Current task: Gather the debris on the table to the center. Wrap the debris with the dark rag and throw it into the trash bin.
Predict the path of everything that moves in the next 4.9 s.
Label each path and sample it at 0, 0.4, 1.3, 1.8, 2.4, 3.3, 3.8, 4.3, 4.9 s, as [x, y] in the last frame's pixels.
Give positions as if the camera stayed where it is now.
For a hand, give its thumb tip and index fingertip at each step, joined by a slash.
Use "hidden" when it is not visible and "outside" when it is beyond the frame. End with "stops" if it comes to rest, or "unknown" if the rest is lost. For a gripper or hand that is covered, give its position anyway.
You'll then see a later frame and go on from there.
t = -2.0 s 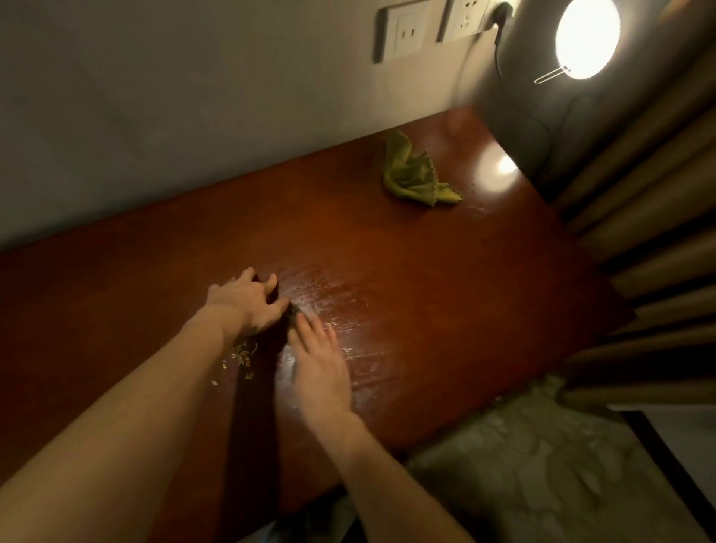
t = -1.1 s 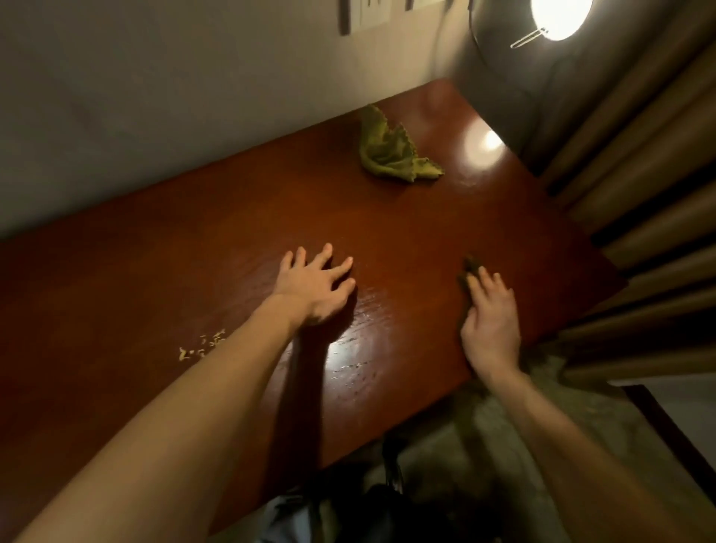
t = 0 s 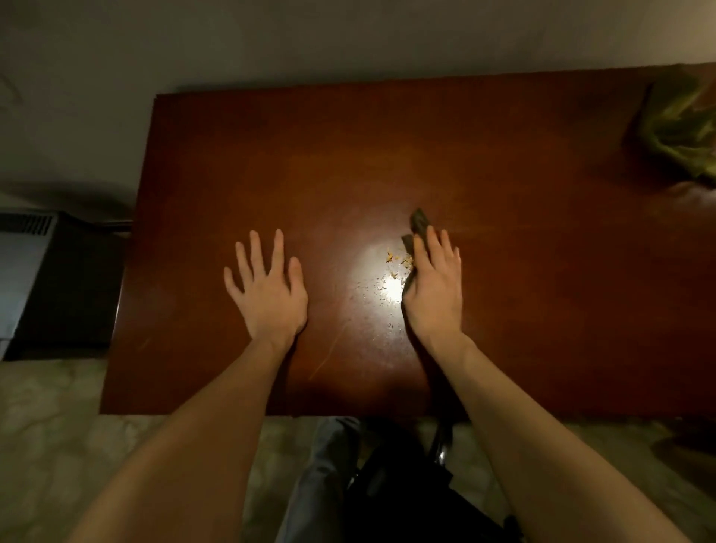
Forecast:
dark olive rag: [416, 231] [495, 226] [405, 156] [362, 167] [256, 230] [306, 277] [337, 305] [403, 203] [447, 227]
left hand: [292, 263]/[275, 235] [292, 259]/[274, 231] [294, 261]/[274, 233] [295, 258]/[275, 230] [219, 231]/[221, 211] [242, 245]/[236, 227] [279, 256]/[275, 234] [365, 199]/[360, 190] [381, 216]/[371, 219]
right hand: [421, 274]/[420, 232] [500, 268]/[501, 227] [426, 178]/[407, 154] [391, 183]/[360, 167] [271, 262]/[256, 236] [217, 365]/[196, 336] [360, 324]/[339, 291] [455, 149]/[441, 119] [550, 261]/[543, 246]

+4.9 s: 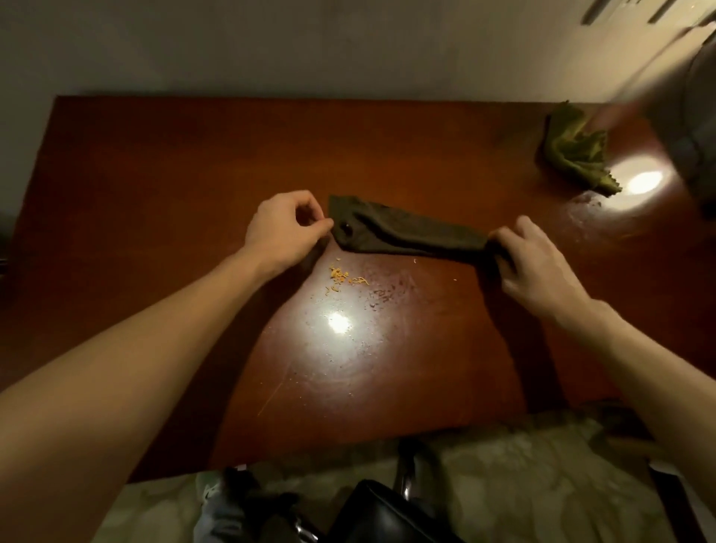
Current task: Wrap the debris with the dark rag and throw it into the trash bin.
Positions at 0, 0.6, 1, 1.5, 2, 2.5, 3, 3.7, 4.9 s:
dark olive rag: [401, 231] [380, 228] [382, 233] [336, 269] [323, 283] [305, 296] [320, 244] [329, 289] [378, 207]
small yellow debris bits: [342, 279] [342, 279] [342, 279] [329, 284] [326, 289] [324, 294] [322, 300] hidden hidden
left hand: [333, 221]/[322, 224] [339, 228]/[354, 177] [340, 218]/[352, 222] [296, 274]/[301, 261] [305, 292]/[317, 272] [288, 286]/[285, 266] [324, 267]/[312, 198] [319, 316]/[328, 287] [273, 235]/[263, 204]
right hand: [498, 260]/[490, 246] [395, 267]/[389, 264] [383, 299]/[387, 290] [364, 295]/[358, 274] [329, 297]/[328, 252] [326, 312]/[317, 293] [339, 247]/[335, 227] [337, 320]/[344, 299] [393, 224]/[375, 196]

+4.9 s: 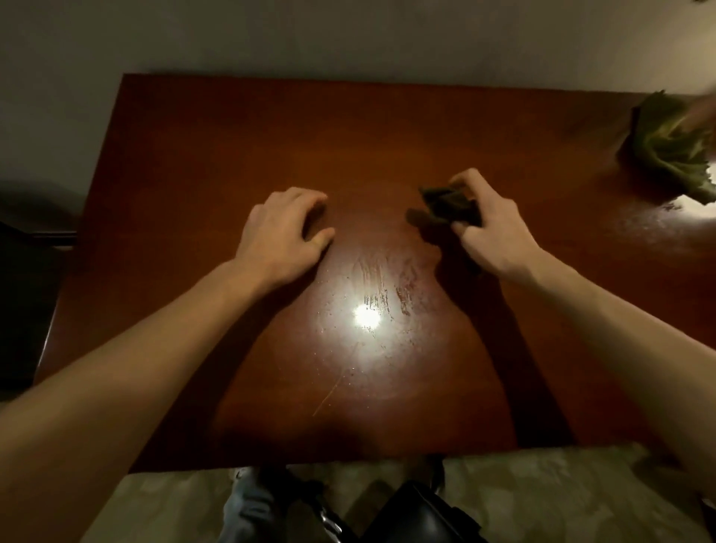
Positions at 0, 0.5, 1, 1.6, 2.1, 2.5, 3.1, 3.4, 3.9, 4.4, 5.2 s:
dark olive rag: [450, 204] [349, 274] [530, 189] [356, 237] [205, 268] [462, 306] [103, 319] outside [29, 371] [117, 397] [129, 402]
left hand: [334, 228]/[325, 194] [313, 228]/[308, 198] [310, 250]/[306, 213] [251, 223]/[262, 208] [157, 241]/[188, 239] [165, 232]/[200, 232] [16, 302]/[30, 287] outside [11, 370]/[50, 371] [111, 403]/[130, 406] [92, 408]/[107, 403]
right hand: [464, 223]/[448, 192] [356, 289]/[353, 250] [530, 204]/[533, 178] [366, 249]/[365, 227] [209, 273]/[195, 243] [461, 322]/[474, 297] [104, 345]/[129, 316] outside [39, 395]/[48, 363] [134, 401]/[139, 397] [149, 405]/[156, 394]

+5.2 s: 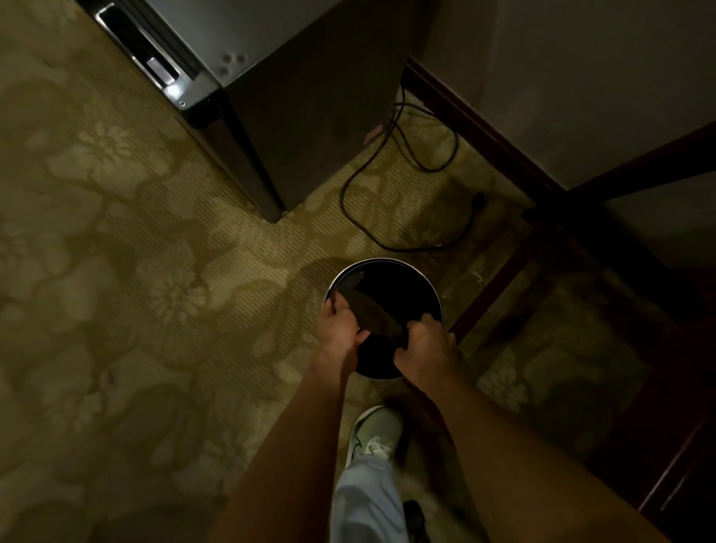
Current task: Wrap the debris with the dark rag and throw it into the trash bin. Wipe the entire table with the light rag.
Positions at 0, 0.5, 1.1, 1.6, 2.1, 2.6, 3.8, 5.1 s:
dark olive rag: [376, 319] [377, 323] [377, 339] [420, 270] outside outside outside outside
left hand: [339, 292]/[345, 292] [347, 313]/[351, 320] [332, 316]/[337, 319] [423, 251]/[422, 259] unknown
right hand: [402, 348]/[410, 337] [396, 361]/[390, 328] [412, 349]/[399, 337] [503, 227]/[483, 222] unknown

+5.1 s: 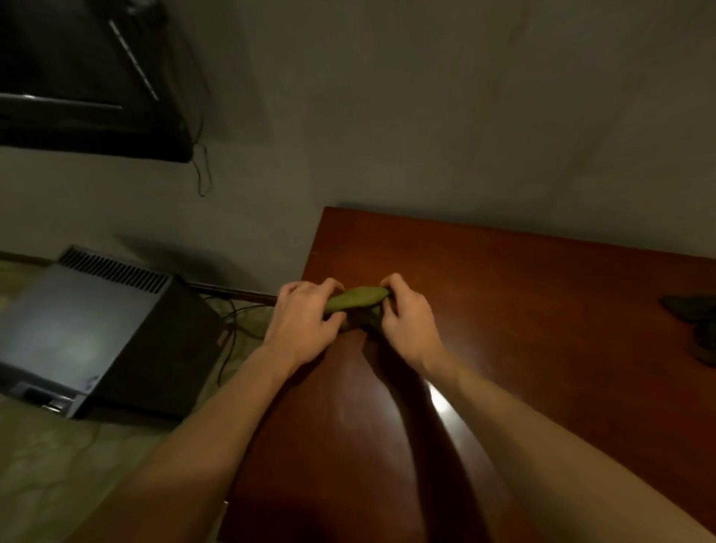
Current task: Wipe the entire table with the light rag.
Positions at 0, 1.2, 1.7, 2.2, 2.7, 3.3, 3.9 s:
light green rag: [358, 301] [402, 276] [371, 217] [371, 224] [400, 246] [385, 268] [388, 254]
left hand: [345, 311]/[345, 294] [348, 282]/[341, 261] [345, 279]/[327, 261] [345, 276]/[326, 256] [352, 279]/[335, 259] [354, 280]/[336, 260] [344, 278]/[335, 260]
right hand: [386, 301]/[381, 296] [375, 282]/[379, 258] [349, 232]/[347, 215] [349, 237]/[346, 221] [374, 262]/[370, 242] [362, 305]/[358, 283] [368, 290]/[365, 264]

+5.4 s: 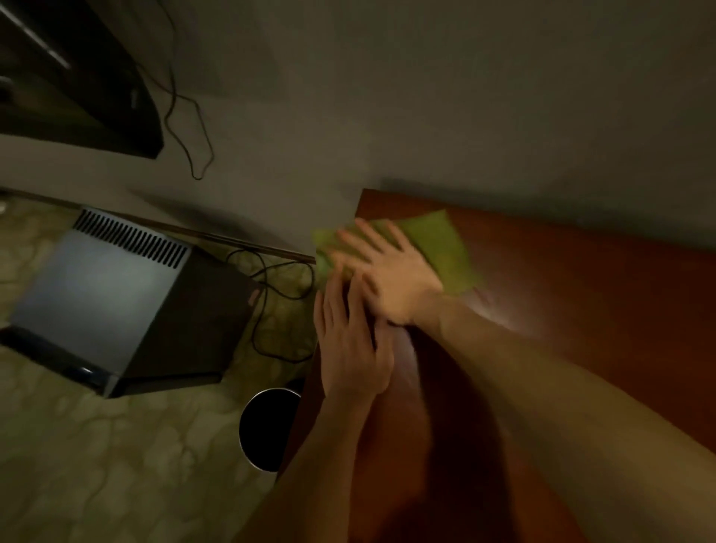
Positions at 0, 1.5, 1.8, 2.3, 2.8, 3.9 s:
light green rag: [401, 254] [401, 429] [354, 464] [365, 501] outside outside
left hand: [379, 311]/[353, 272] [373, 310]/[373, 286] [329, 356]/[341, 329] [354, 366]/[355, 330] [386, 409]/[369, 345] [414, 385]/[403, 346]
right hand: [354, 280]/[335, 248] [320, 467]/[300, 425] [295, 513]/[272, 473] outside/[276, 503] outside/[357, 499] outside/[460, 515]

